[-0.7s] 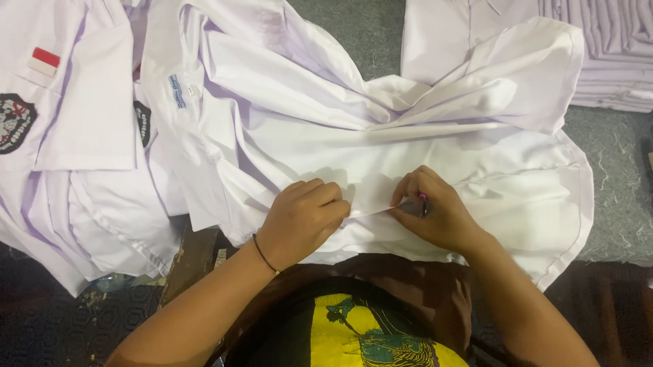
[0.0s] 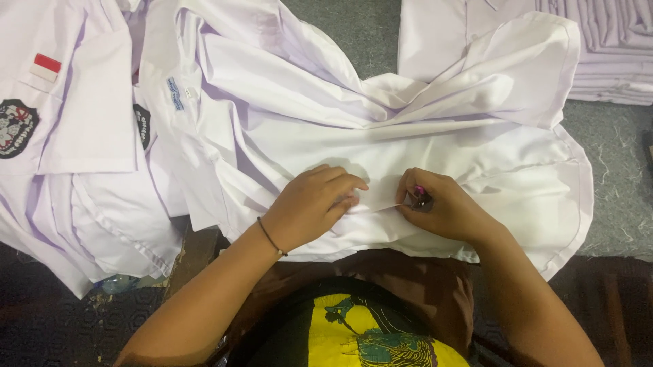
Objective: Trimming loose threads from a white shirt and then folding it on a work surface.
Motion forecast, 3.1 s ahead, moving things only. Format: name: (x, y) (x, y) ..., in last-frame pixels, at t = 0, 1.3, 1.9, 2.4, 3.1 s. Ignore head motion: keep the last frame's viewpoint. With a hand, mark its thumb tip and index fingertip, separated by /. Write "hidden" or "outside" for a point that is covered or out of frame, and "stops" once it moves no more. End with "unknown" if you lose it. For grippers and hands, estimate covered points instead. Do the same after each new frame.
small pink thread snips: (418, 196) (422, 188) (472, 169) (513, 155) (592, 150)
left hand: (355, 199)/(362, 189) (386, 264)/(378, 258) (355, 192)/(357, 191) (353, 193)/(344, 207) (351, 194)/(347, 205)
right hand: (404, 210)/(420, 200) (404, 210)/(418, 197) (444, 188)/(463, 177) (488, 176)/(500, 174) (558, 167)/(573, 168)

